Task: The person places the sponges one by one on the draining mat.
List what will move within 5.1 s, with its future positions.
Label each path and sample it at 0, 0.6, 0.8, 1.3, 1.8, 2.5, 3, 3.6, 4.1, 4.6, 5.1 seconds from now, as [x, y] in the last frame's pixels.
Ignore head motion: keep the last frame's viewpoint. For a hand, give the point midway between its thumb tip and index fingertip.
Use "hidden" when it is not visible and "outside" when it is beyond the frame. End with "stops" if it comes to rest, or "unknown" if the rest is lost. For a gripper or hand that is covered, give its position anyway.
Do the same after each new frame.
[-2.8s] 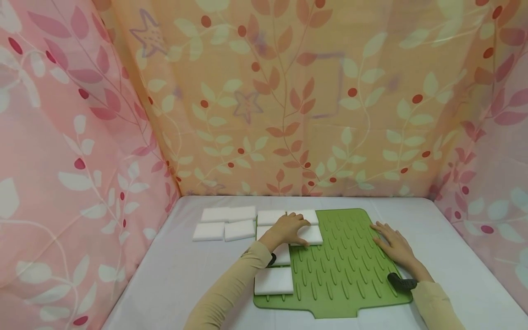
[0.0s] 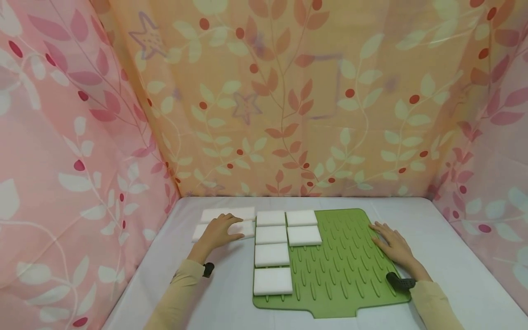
white rectangular sponge: [203, 231] [203, 231] [203, 231] [203, 231] [209, 232] [209, 232] [208, 230] [211, 228] [216, 228] [226, 226] [236, 225]
left hand: [242, 230] [225, 234] [220, 235] [214, 235] [213, 234] [212, 234] [211, 234] [214, 232] [218, 230] [228, 228] [238, 227]

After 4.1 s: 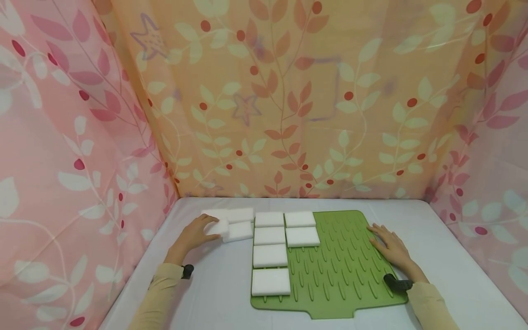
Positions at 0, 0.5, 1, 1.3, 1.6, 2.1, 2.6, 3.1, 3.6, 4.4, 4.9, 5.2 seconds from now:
white rectangular sponge: [215, 227] [225, 226] [235, 225] [240, 225] [247, 225] [256, 226] [270, 230] [285, 236] [298, 244] [311, 253] stops
left hand: [217, 231] [227, 228] [237, 227] [242, 227] [249, 227] [258, 228] [273, 232] [288, 239] [301, 246] [315, 256] stops

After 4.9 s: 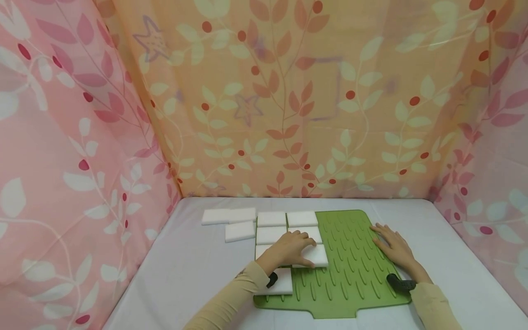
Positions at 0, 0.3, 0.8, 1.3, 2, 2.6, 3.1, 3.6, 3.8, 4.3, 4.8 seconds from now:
left hand: [316, 258] [315, 259] [315, 258] [306, 249] [283, 235] [258, 227] [240, 217] [227, 214] [224, 213] [219, 216] [215, 217]

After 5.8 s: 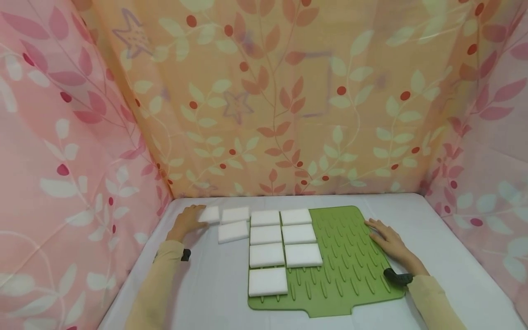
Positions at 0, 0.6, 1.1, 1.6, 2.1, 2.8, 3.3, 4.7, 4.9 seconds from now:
white rectangular sponge: [208, 214] [208, 216] [211, 218] [223, 221] [232, 224] [245, 229] [261, 238] [299, 263] [302, 265]
left hand: [204, 216] [205, 217] [210, 218] [223, 220] [233, 224] [245, 229] [262, 238] [301, 264] [303, 267]

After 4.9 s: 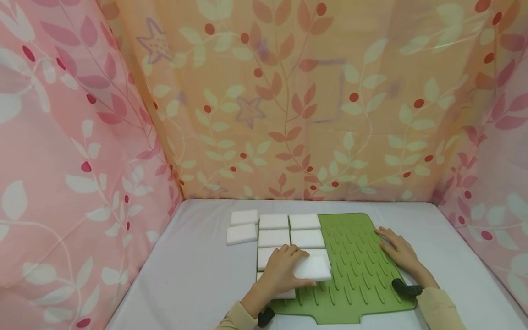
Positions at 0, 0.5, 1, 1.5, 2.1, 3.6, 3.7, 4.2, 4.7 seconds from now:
white rectangular sponge: [311, 269] [317, 277] [321, 283] stops
left hand: [312, 271] [318, 281] [322, 286] [321, 288] [321, 289] [278, 247] [274, 245] [258, 238] [246, 236]

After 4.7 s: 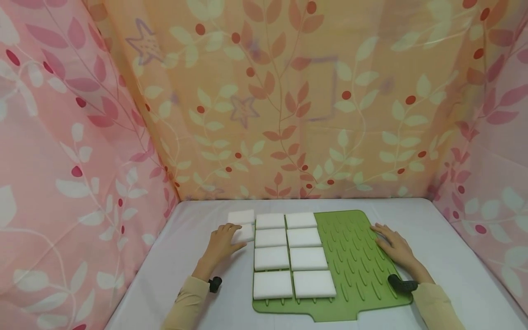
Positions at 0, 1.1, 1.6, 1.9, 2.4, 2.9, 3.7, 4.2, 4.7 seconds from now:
white rectangular sponge: [242, 234] [239, 233] [236, 233] [238, 231] [248, 228] [261, 226] [281, 227] [290, 223] [302, 224]
left hand: [242, 237] [231, 238] [229, 236] [231, 234] [241, 231] [255, 230] [276, 229] [286, 226] [297, 227]

